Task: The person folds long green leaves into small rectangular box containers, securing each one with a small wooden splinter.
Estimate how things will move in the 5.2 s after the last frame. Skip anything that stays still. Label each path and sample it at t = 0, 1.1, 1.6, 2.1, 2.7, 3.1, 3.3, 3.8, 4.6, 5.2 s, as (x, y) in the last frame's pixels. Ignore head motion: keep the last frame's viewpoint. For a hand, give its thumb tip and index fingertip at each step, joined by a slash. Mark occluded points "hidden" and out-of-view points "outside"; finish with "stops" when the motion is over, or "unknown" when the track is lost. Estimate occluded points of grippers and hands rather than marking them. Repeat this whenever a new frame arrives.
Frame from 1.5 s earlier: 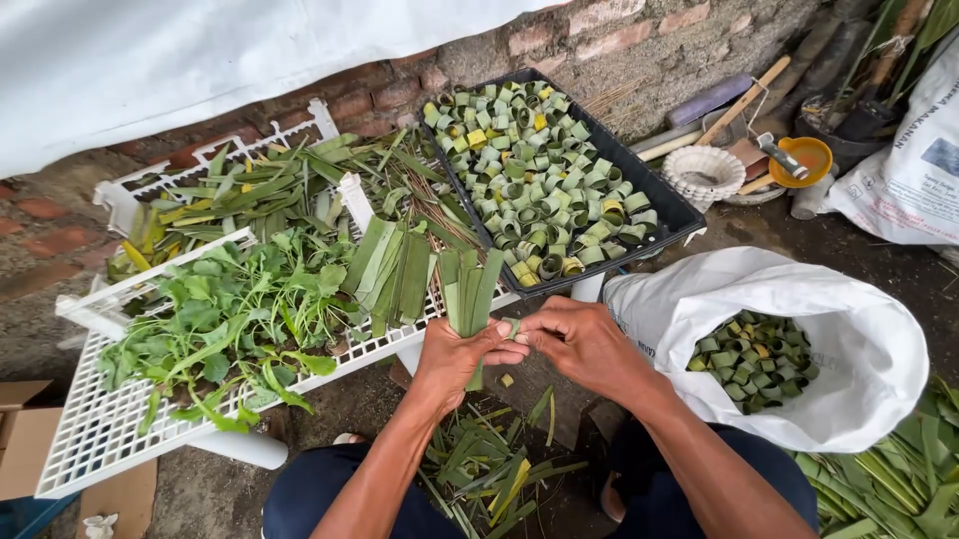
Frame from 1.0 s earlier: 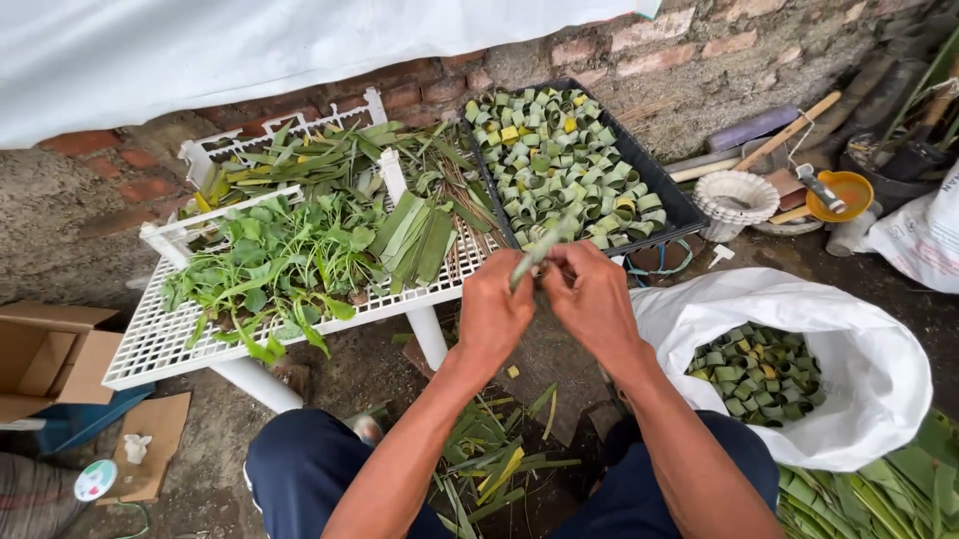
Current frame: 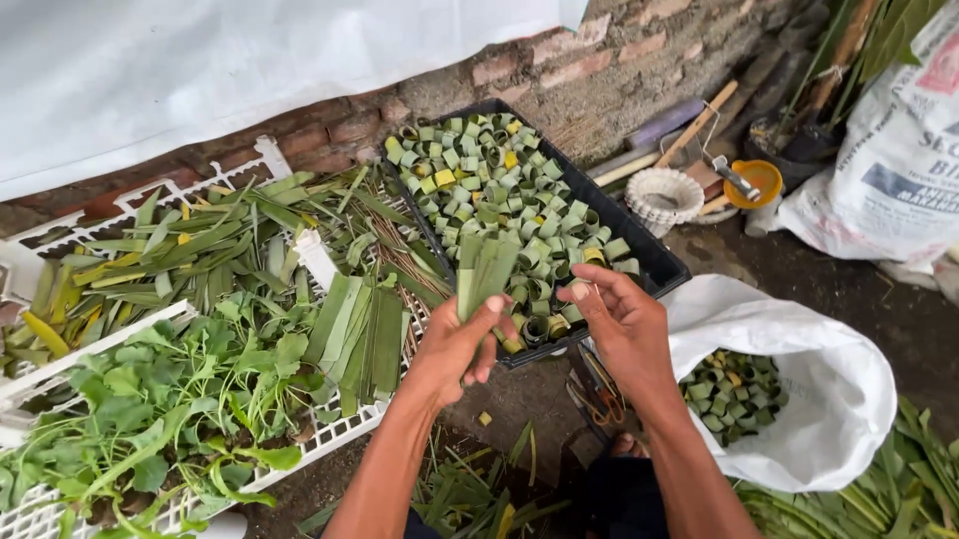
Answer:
bunch of green leaf strips: (481, 290) (457, 316) (451, 311) (474, 320) (457, 311) (455, 309) (439, 307) (484, 323) (450, 309) (456, 312)
green leaf strip: hidden (498, 343) (512, 321) (509, 330) (501, 323) (499, 317) (487, 310) (497, 325) stops
thin wooden splinter: (571, 280) hidden hidden (547, 319) (526, 320) (510, 322) (502, 322) hidden hidden hidden
left hand: (497, 298)/(505, 299) (496, 343)/(494, 324) (488, 322)/(488, 309) (494, 329)/(499, 312) (517, 329)/(495, 318) (498, 323)/(488, 318) (484, 313)/(476, 305) (491, 324)/(495, 316) (497, 329)/(493, 318) (501, 339)/(502, 321)
right hand: (581, 288)/(575, 267) (532, 298)/(525, 285) (522, 319)/(522, 304) (518, 326)/(515, 310) (516, 322)/(506, 312) (523, 315)/(506, 285) (516, 325)/(501, 299) (514, 326)/(505, 306) (527, 325)/(511, 315) (520, 326)/(506, 318)

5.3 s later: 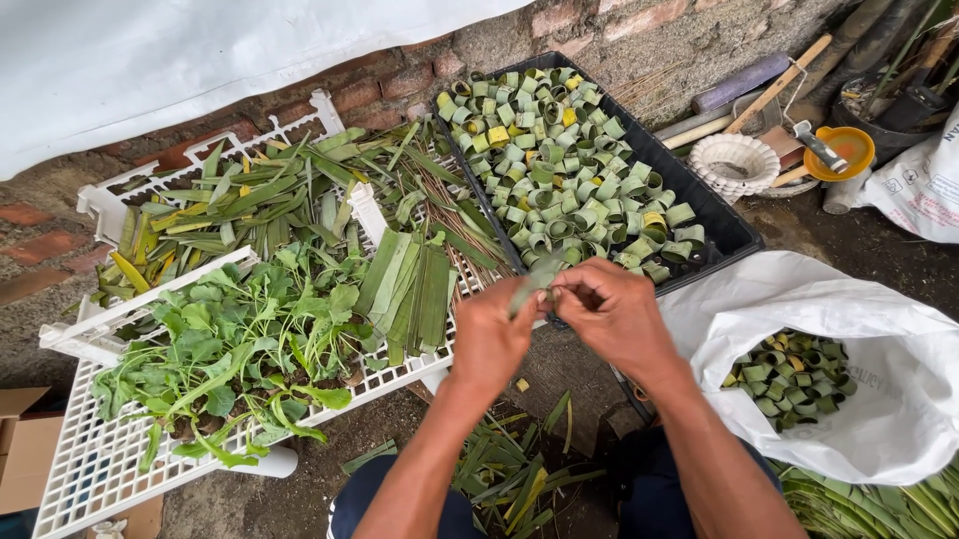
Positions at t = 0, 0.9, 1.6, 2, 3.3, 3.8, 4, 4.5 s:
bunch of green leaf strips: (530, 287) (531, 246) (532, 283) (529, 287) (511, 289) (495, 278) (507, 285) (514, 283)
green leaf strip: hidden hidden hidden (554, 264) (547, 308) (554, 285) stops
left hand: (538, 300)/(544, 284) (563, 264)/(550, 258) (554, 288)/(565, 279) (560, 295)/(567, 289) (547, 294)/(552, 281) (530, 280)/(531, 259) (533, 297)/(525, 243) (536, 294)/(550, 271)
right hand: (558, 292)/(549, 284) (625, 253)/(626, 240) (603, 250)/(600, 229) (565, 271)/(569, 243) (583, 255)/(578, 247) (561, 282)/(563, 268) (557, 284)/(559, 258) (563, 283)/(561, 278)

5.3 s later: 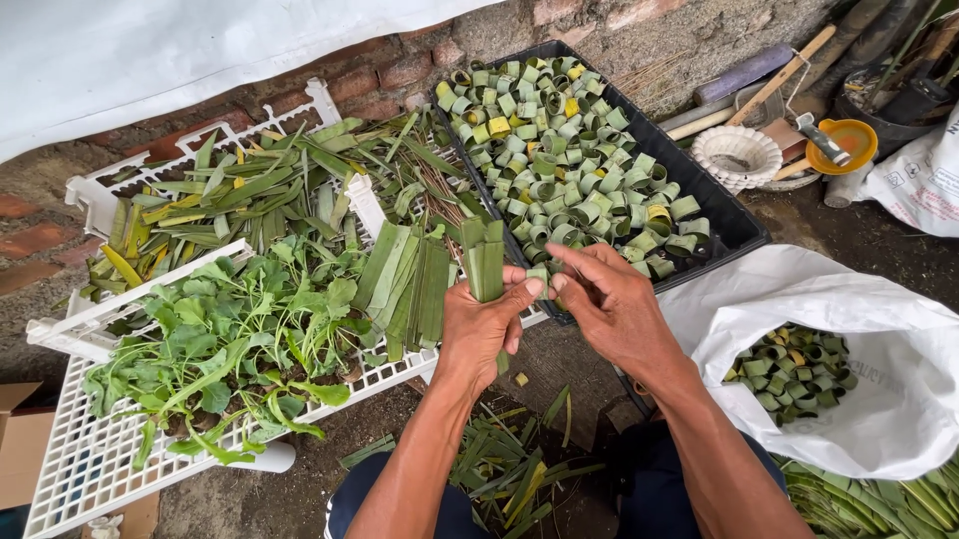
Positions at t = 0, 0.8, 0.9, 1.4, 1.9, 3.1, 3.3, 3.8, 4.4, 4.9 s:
bunch of green leaf strips: (485, 275) (481, 276) (482, 277) (506, 289) (514, 290) (478, 309) (484, 311) (578, 278) (519, 255) (523, 277)
green leaf strip: (538, 281) (523, 264) (524, 265) (535, 270) (533, 283) (531, 316) (534, 316) hidden hidden hidden
left hand: (537, 284)/(526, 281) (519, 275)/(511, 264) (519, 277)/(511, 265) (529, 280)/(530, 269) (525, 285)/(532, 271) (525, 317)/(521, 313) (527, 319)/(525, 314) (562, 290)/(571, 276) (554, 229)/(550, 219) (543, 279)/(543, 262)
right hand: (565, 275)/(551, 245) (549, 296)/(542, 267) (547, 296)/(542, 268) (548, 296)/(540, 270) (545, 290)/(537, 273) (551, 322)/(539, 323) (552, 323)/(543, 323) (596, 287)/(600, 296) (698, 247)/(700, 220) (642, 225)/(628, 210)

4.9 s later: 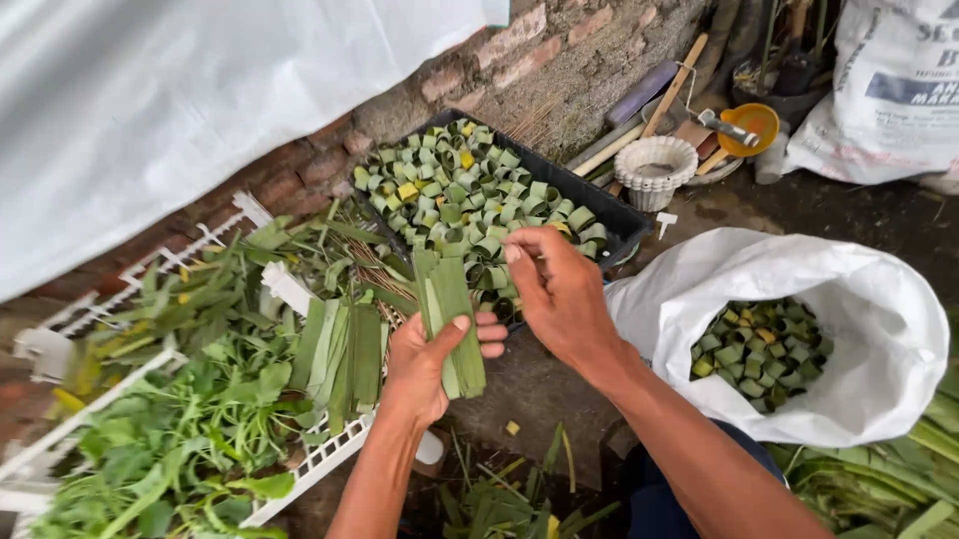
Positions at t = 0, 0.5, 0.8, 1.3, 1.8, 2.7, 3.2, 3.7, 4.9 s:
bunch of green leaf strips: (451, 323) (476, 304) (485, 315) (460, 307) (446, 320) (453, 338) (467, 342) (398, 334) (416, 311)
green leaf strip: hidden (510, 310) (508, 320) (489, 311) (471, 318) (493, 331) (537, 298) (506, 422) (461, 319)
thin wooden splinter: hidden hidden hidden hidden (506, 277) hidden hidden hidden (507, 306)
left hand: (466, 320)/(469, 305) (510, 308)/(507, 314) (505, 316)/(519, 317) (480, 306)/(482, 302) (453, 315)/(475, 301) (477, 322)/(484, 324) (491, 327)/(500, 338) (388, 299)/(415, 309) (439, 314)/(420, 278)
right hand: (519, 251)/(505, 241) (511, 281)/(517, 237) (506, 297)/(502, 252) (511, 280)/(518, 265) (493, 275)/(496, 269) (490, 273)/(475, 271) (478, 296)/(478, 286) (470, 423)/(462, 418) (474, 322)/(468, 298)

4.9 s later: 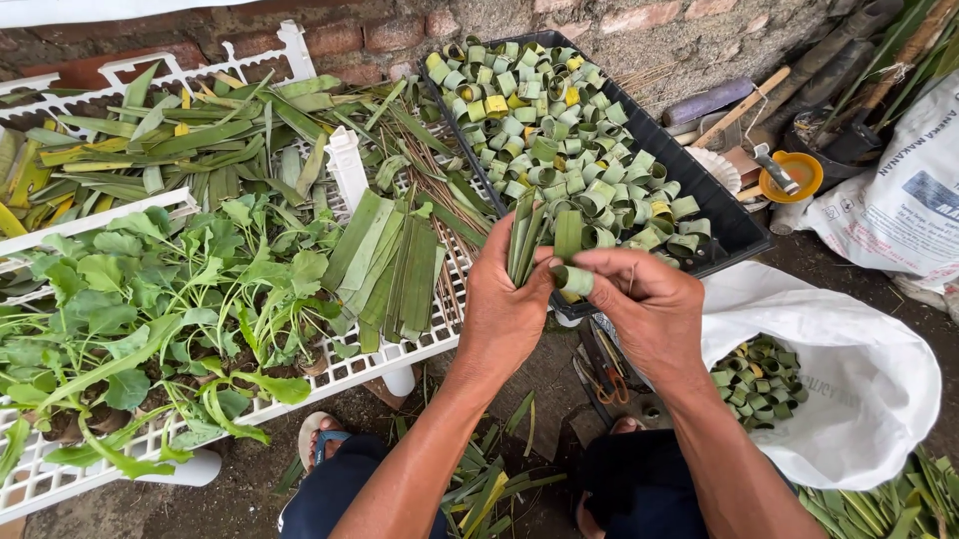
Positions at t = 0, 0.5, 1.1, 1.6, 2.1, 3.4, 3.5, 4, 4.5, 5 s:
bunch of green leaf strips: (523, 246) (552, 267) (540, 260) (530, 254) (512, 250) (527, 260) (531, 262) (566, 276) (533, 261) (499, 253)
green leaf strip: (571, 274) (584, 280) (580, 278) (576, 282) (557, 256) (560, 253) (562, 257) (570, 255) (575, 269) (550, 260)
thin wooden splinter: (631, 279) (641, 274) (629, 278) (618, 280) (570, 272) (572, 265) (578, 263) (606, 255) (633, 248) (606, 246)
left hand: (555, 259)/(542, 209) (560, 275)/(582, 252) (586, 287)/(577, 284) (571, 280)/(569, 277) (549, 262)/(550, 254) (545, 260)/(551, 243) (551, 264)/(559, 249) (553, 279)/(564, 256) (573, 273)/(578, 263) (541, 261)/(547, 247)
right hand: (580, 282)/(583, 254) (593, 275)/(603, 260) (595, 273)/(590, 259) (591, 272)/(584, 253) (575, 284)/(571, 257) (582, 275)/(584, 257) (582, 277)/(583, 260) (589, 282)/(578, 264) (655, 235)/(655, 234) (663, 232)/(670, 236)

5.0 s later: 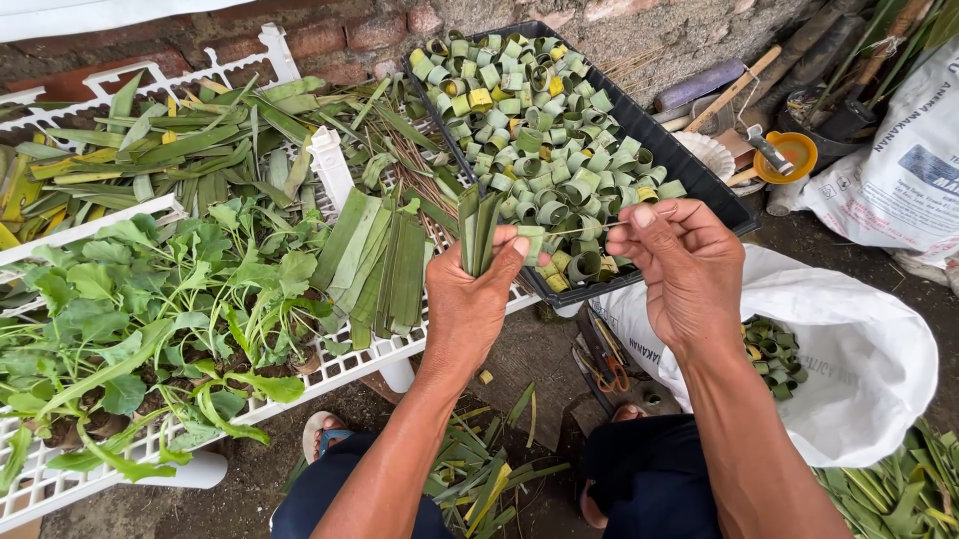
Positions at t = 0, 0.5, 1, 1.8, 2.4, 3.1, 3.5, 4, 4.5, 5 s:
bunch of green leaf strips: (478, 240) (517, 261) (516, 258) (502, 251) (494, 259) (515, 262) (550, 253) (542, 203) (517, 186) (513, 217)
green leaf strip: (529, 244) (540, 267) (538, 261) (548, 262) (550, 263) (543, 258) hidden hidden hidden hidden
left hand: (521, 246)/(526, 231) (524, 268)/(535, 251) (523, 259)/(533, 239) (537, 271)/(546, 262) (534, 272)/(540, 266) (534, 275)/(536, 257) (546, 251)/(554, 237) (561, 211)/(557, 204) (547, 195)/(549, 182) (516, 198)/(532, 171)
right hand: (644, 210)/(652, 213) (554, 265)/(542, 256) (557, 273)/(550, 254) (564, 265)/(564, 271) (576, 261)/(564, 254) (562, 267)/(552, 266) (570, 259)/(575, 226) (690, 209)/(693, 187) (658, 223)/(650, 204) (602, 242)/(599, 234)

